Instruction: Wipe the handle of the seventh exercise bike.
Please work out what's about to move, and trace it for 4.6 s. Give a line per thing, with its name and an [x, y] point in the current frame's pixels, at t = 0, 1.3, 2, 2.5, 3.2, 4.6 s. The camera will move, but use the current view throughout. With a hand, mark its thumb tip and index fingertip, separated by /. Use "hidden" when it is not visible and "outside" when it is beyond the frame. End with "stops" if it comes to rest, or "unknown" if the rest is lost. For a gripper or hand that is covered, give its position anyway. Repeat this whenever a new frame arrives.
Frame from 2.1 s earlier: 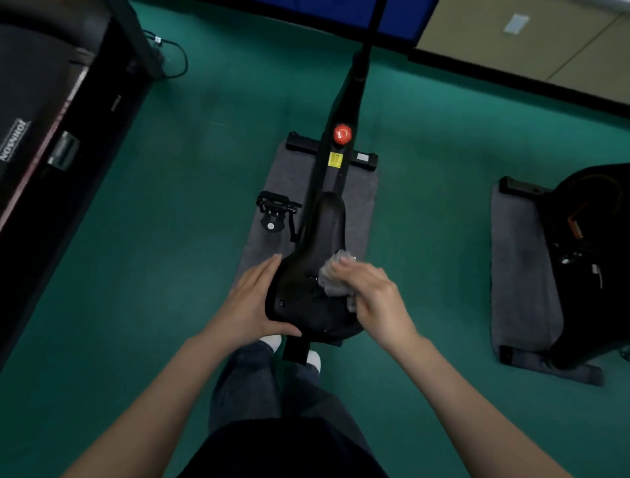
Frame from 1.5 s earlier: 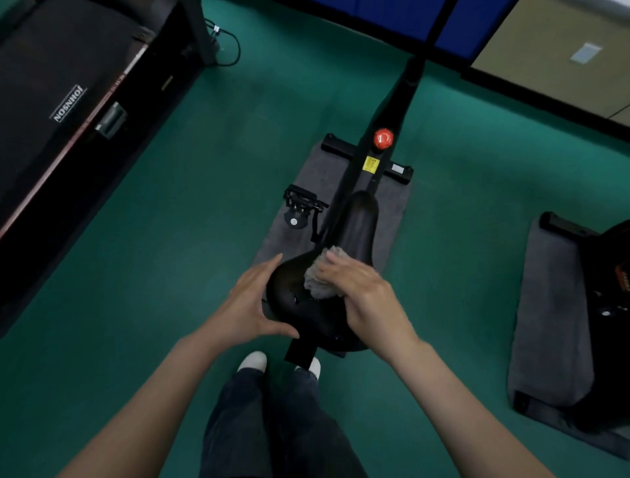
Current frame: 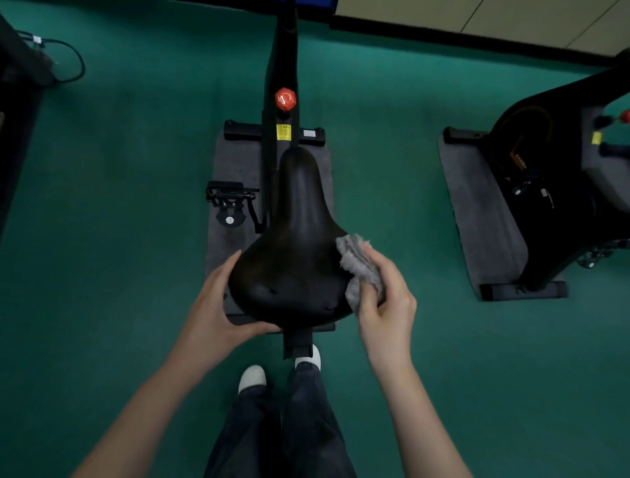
grey cleaning cloth: [358, 268] [382, 290] [382, 286] [381, 282] [351, 255] [236, 269]
left hand: [281, 330]/[247, 249] [280, 331]/[247, 250] [241, 310]/[244, 247] [242, 311]/[245, 250] [247, 319]/[245, 250] [280, 322]/[241, 286]
right hand: [368, 284]/[360, 247] [379, 300]/[388, 275] unknown

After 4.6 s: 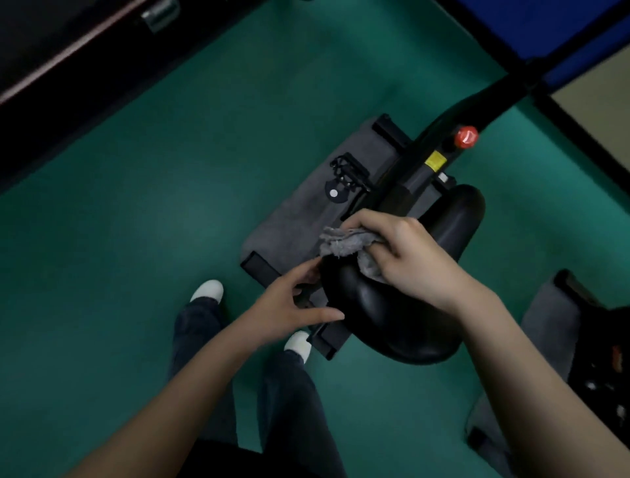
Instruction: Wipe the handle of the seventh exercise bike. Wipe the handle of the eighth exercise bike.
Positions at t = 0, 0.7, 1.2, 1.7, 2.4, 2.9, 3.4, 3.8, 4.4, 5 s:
grey cleaning cloth: [354, 246] [341, 269] [383, 287] [529, 405] outside outside outside outside outside outside
left hand: [348, 317]/[334, 259] [363, 331]/[342, 287] [360, 329]/[339, 284] [346, 337]/[341, 306] outside/[476, 472] outside outside outside outside outside
right hand: [376, 246]/[340, 233] [348, 256]/[319, 276] [401, 286]/[363, 281] [523, 401]/[545, 387] outside outside outside outside outside outside

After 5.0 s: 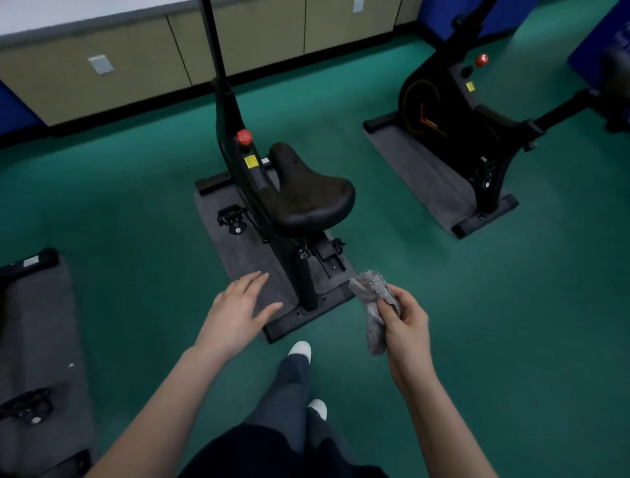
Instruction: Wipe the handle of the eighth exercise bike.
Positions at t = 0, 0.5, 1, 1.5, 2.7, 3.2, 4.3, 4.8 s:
grey cleaning cloth: [375, 303] [360, 219] [314, 132] [286, 148] [305, 187] [322, 172] [347, 178] [342, 205]
left hand: [280, 299]/[266, 267] [286, 223]/[265, 203] [309, 227]/[272, 196] [318, 228]/[270, 197] [315, 221]/[268, 209] [315, 227]/[268, 207] [316, 226]/[275, 203] [308, 231]/[275, 202]
right hand: [378, 303]/[375, 288] [363, 218]/[358, 207] [320, 132]/[312, 124] [298, 148]/[280, 146] [316, 184]/[295, 185] [332, 173]/[315, 167] [346, 183]/[340, 173] unknown

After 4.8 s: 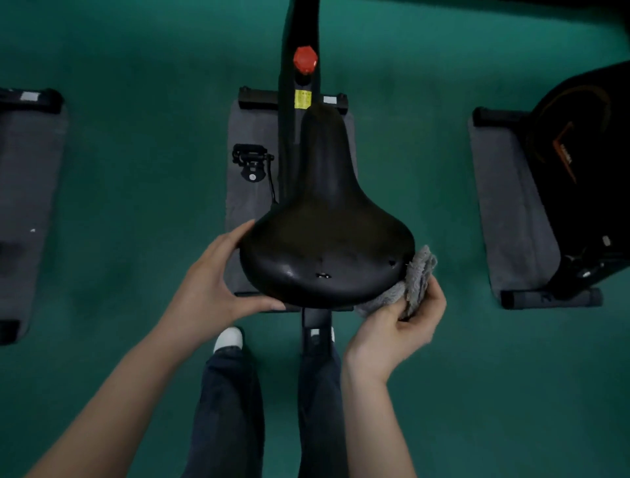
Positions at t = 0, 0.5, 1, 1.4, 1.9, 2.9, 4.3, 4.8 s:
grey cleaning cloth: [376, 272] [334, 328] [373, 258] [354, 247] [316, 251] [230, 258] [294, 272] [413, 256]
left hand: [285, 311]/[262, 218] [261, 299]/[264, 224] [259, 297]/[262, 223] [261, 297]/[261, 224] [260, 293]/[260, 222] [327, 302]/[274, 267] [323, 313]/[267, 273] [331, 343]/[282, 296]

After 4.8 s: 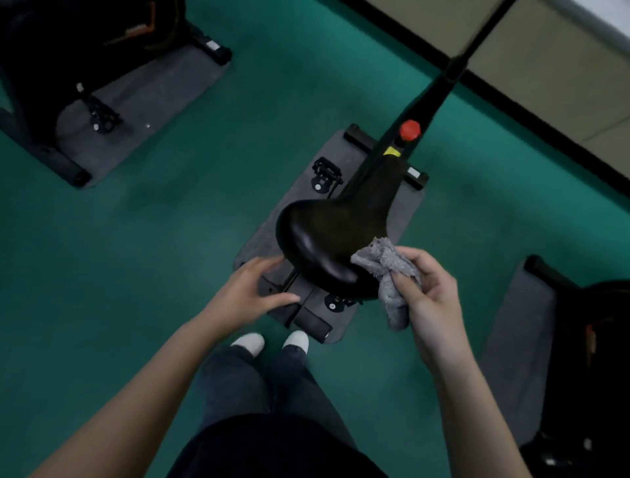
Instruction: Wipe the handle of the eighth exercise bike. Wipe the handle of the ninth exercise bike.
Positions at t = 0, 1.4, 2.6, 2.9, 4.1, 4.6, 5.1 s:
grey cleaning cloth: [388, 273] outside outside outside outside outside outside
left hand: [299, 298]/[287, 257] outside outside outside outside outside outside
right hand: [389, 274]/[385, 254] outside outside outside outside outside outside

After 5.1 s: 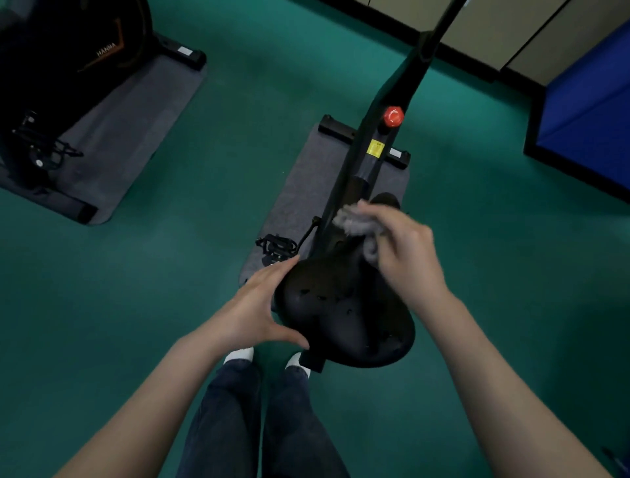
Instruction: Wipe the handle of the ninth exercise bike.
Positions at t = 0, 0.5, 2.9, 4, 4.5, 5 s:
grey cleaning cloth: [360, 227] [307, 281] [319, 380] [317, 311] [278, 304] [300, 306]
left hand: [310, 348]/[299, 253] [303, 345]/[289, 260] [280, 334]/[297, 264] [284, 329]/[295, 266] [284, 322]/[294, 264] [278, 321]/[294, 263]
right hand: [387, 238]/[360, 211] [336, 297]/[302, 275] [315, 394]/[340, 386] [325, 338]/[325, 304] [301, 325]/[280, 286] [316, 315]/[297, 281]

